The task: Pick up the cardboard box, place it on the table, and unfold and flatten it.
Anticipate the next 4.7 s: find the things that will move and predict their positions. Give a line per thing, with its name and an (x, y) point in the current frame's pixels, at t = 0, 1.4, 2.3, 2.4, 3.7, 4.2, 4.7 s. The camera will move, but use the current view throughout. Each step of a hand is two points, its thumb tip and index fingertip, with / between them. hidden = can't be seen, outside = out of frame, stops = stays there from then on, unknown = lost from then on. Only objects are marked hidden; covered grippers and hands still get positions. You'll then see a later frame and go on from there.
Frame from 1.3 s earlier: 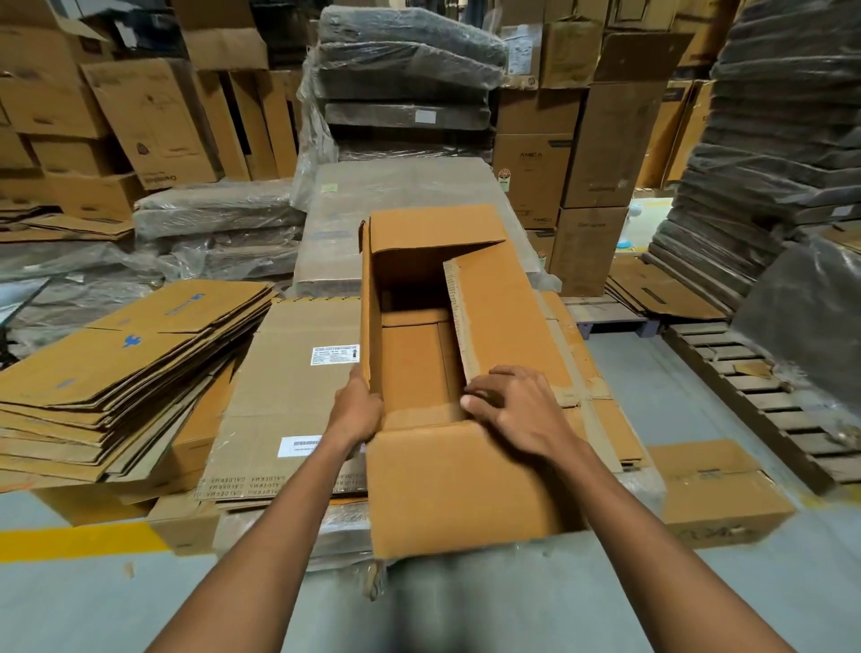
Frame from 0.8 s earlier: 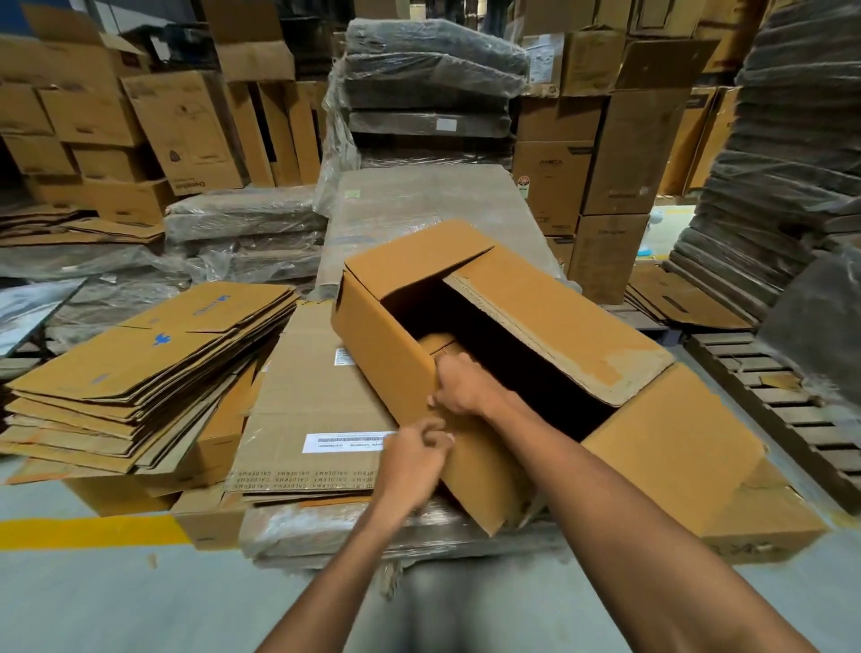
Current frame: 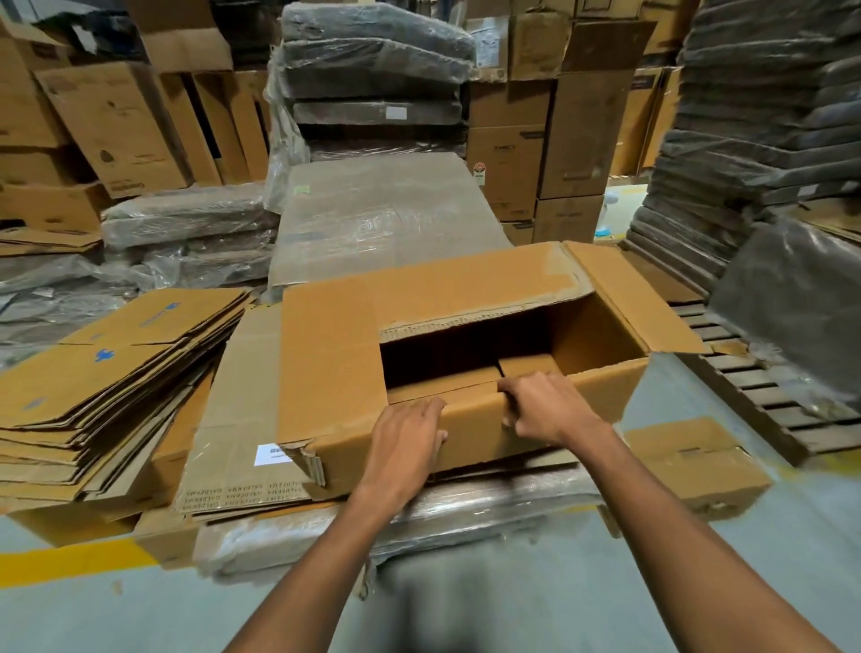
brown cardboard box with boAt logo: (464, 366) (474, 375) (459, 386) (458, 381) (451, 387) (450, 365) (449, 347)
left hand: (451, 424)/(446, 390) (295, 408)/(271, 350) (289, 425)/(263, 369) (289, 426)/(262, 371) (244, 455)/(256, 460) unknown
right hand: (507, 414)/(499, 396) (436, 456)/(462, 441) (420, 290)/(433, 245) (426, 291)/(427, 241) (599, 408)/(609, 390) unknown

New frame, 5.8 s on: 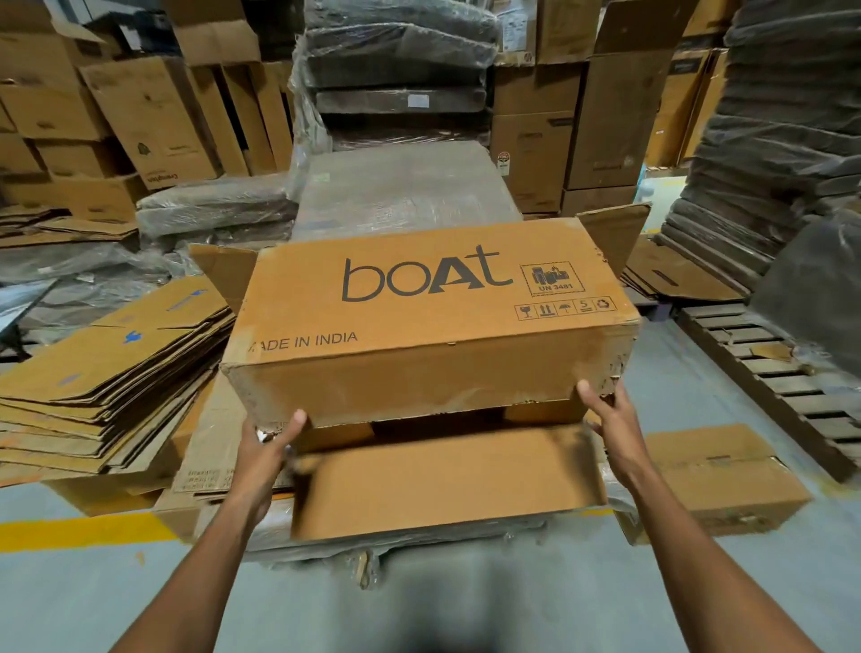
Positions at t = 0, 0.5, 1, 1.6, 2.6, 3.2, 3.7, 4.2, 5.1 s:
brown cardboard box with boAt logo: (430, 364) (435, 373) (439, 367) (436, 375) (438, 367) (429, 322) (428, 305) (432, 312) (410, 297)
left hand: (305, 409)/(272, 397) (298, 334)/(253, 347) (334, 345)/(237, 329) (362, 380)/(255, 345) (362, 388)/(253, 350) (362, 355)/(279, 300) (361, 345)/(282, 287) (359, 346)/(279, 288) (319, 256)/(306, 265)
right hand: (580, 378)/(604, 368) (577, 332)/(609, 323) (575, 341)/(626, 298) (445, 366)/(464, 322) (455, 252)/(438, 223) (462, 277)/(449, 237) (511, 288)/(524, 295) (575, 341)/(597, 279) (447, 352)/(474, 351)

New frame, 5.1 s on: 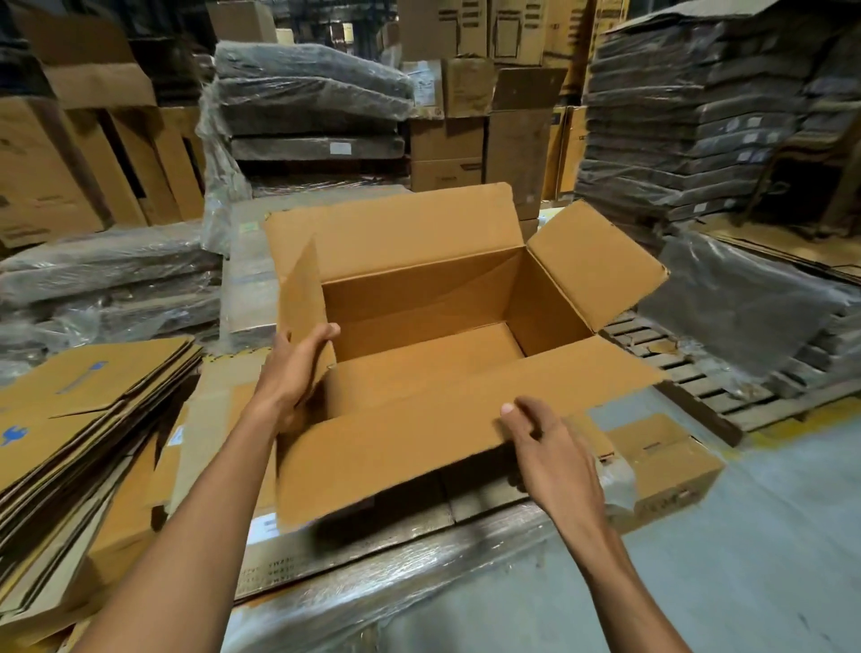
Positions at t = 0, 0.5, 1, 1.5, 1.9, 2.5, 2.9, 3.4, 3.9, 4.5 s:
brown cardboard box with boAt logo: (444, 350) (433, 367) (421, 357) (449, 404) (446, 409) (393, 345) (418, 352) (447, 403) (438, 404) (400, 434)
left hand: (342, 319)/(308, 328) (263, 357)/(271, 345) (313, 283)/(316, 277) (381, 265)/(392, 274) (374, 354)/(406, 326) (340, 349)/(355, 359) (343, 342)/(348, 340) (317, 412)/(344, 419) (374, 492)/(376, 497) (232, 555)/(242, 554)
right hand: (507, 400)/(515, 393) (495, 359)/(488, 370) (477, 200)/(479, 223) (390, 188)/(406, 202) (422, 196)/(422, 214) (468, 338)/(484, 327) (510, 410)/(489, 415) (485, 463)/(512, 466) (419, 465)/(434, 458) (524, 506)/(526, 513)

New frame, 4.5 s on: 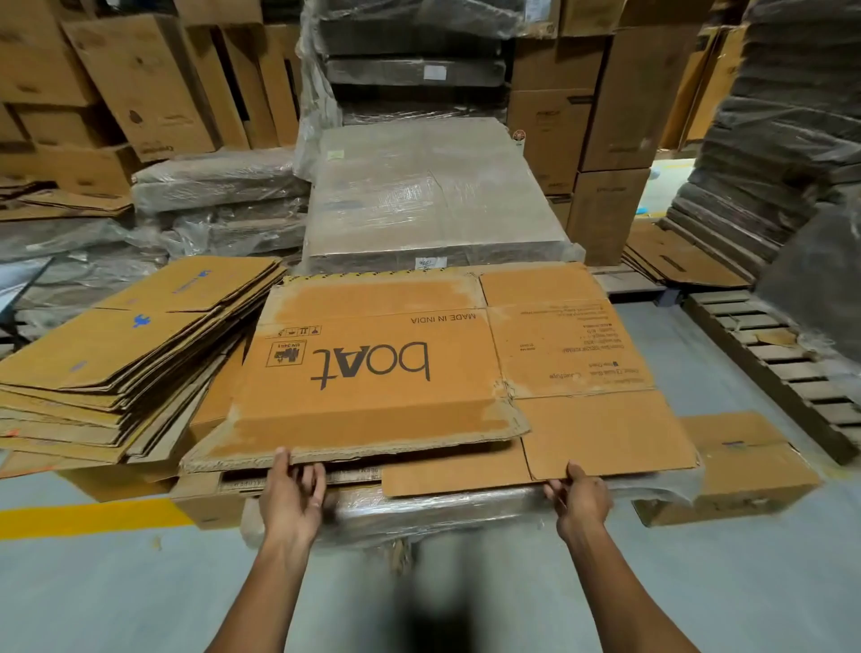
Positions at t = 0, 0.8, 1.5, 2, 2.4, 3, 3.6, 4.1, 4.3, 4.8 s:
brown cardboard box with boAt logo: (451, 374) (444, 356) (411, 376) stops
taped cardboard box with white barcode labels: (740, 464) (740, 464) (740, 464) (740, 464) (740, 464) (733, 444) (752, 439) (819, 375) (850, 304) (768, 132)
left hand: (287, 450)/(295, 451) (332, 440)/(338, 441) (509, 428)/(518, 428) (710, 445)/(718, 442) (768, 413)/(774, 411) (672, 428)/(656, 417) (709, 417)/(691, 410) (773, 358)/(752, 349) (797, 287)/(772, 281) (693, 123)/(647, 128)
right hand: (568, 470)/(569, 477) (561, 430)/(567, 430) (640, 442)/(632, 435) (793, 489)/(784, 483) (813, 448)/(805, 444) (704, 477)/(709, 484) (756, 466)/(768, 483) outside outside outside

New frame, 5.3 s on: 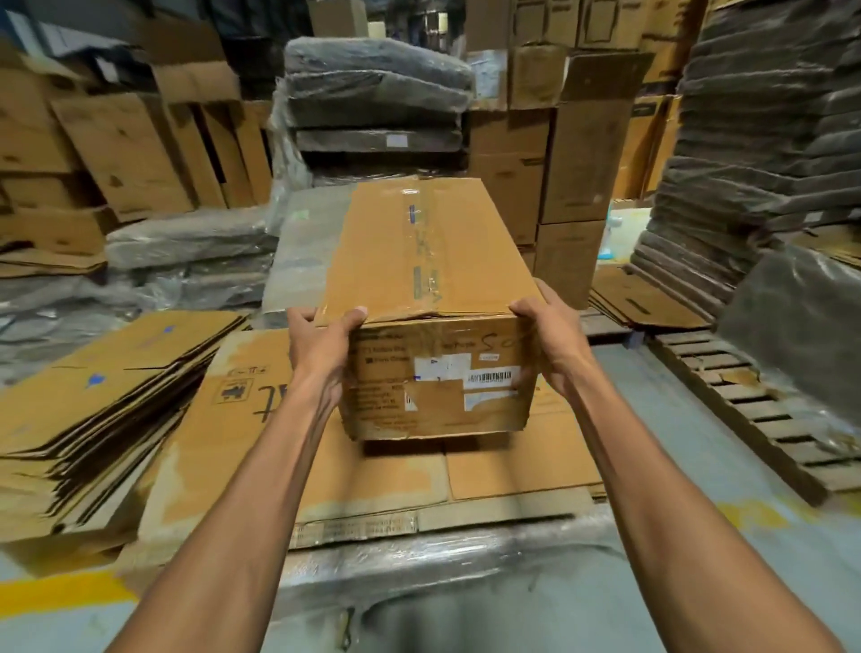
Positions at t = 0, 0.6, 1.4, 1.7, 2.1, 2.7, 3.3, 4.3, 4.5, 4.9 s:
taped cardboard box with white barcode labels: (430, 299) (393, 382) (398, 374) (394, 349) (406, 319) (362, 333) (384, 373) (389, 374) (392, 381) (394, 381)
left hand: (361, 303)/(323, 309) (318, 418)/(275, 425) (405, 428)/(398, 372) (410, 313)/(396, 270) (412, 282)/(391, 233) (368, 411)/(347, 407) (389, 494)/(395, 507) (379, 367)/(378, 352) (385, 365)/(388, 360) (394, 376)/(389, 367)
right hand: (515, 303)/(512, 282) (491, 408)/(497, 385) (435, 487)/(419, 498) (413, 410)/(424, 419) (410, 366)/(485, 390) (343, 282)/(314, 221) (361, 438)/(350, 377) (378, 377)/(381, 349) (390, 367)/(393, 345) (386, 361)/(396, 356)

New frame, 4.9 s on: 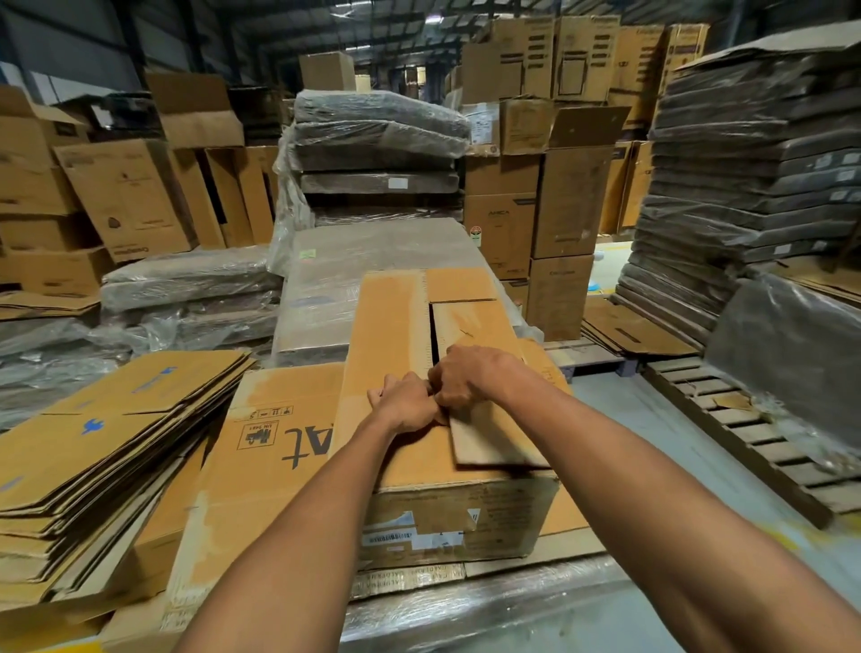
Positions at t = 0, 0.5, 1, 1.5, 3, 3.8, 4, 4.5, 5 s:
taped cardboard box with white barcode labels: (444, 417) (443, 420) (435, 407) (434, 415) (434, 412) (473, 423) (447, 406) (467, 414) (465, 413)
left hand: (445, 411)/(435, 403) (461, 391)/(430, 367) (471, 466)/(429, 453) (446, 480)/(437, 431) (334, 448)/(335, 417) (379, 439)/(379, 404) (406, 437)/(406, 404) (458, 448)/(427, 439) (341, 394)/(297, 358)
right hand: (441, 397)/(446, 392) (472, 342)/(470, 350) (445, 407)/(443, 397) (452, 506)/(443, 417) (444, 512)/(440, 434) (417, 434)/(396, 407) (470, 430)/(440, 406) (479, 468)/(475, 451) (483, 473)/(476, 454)

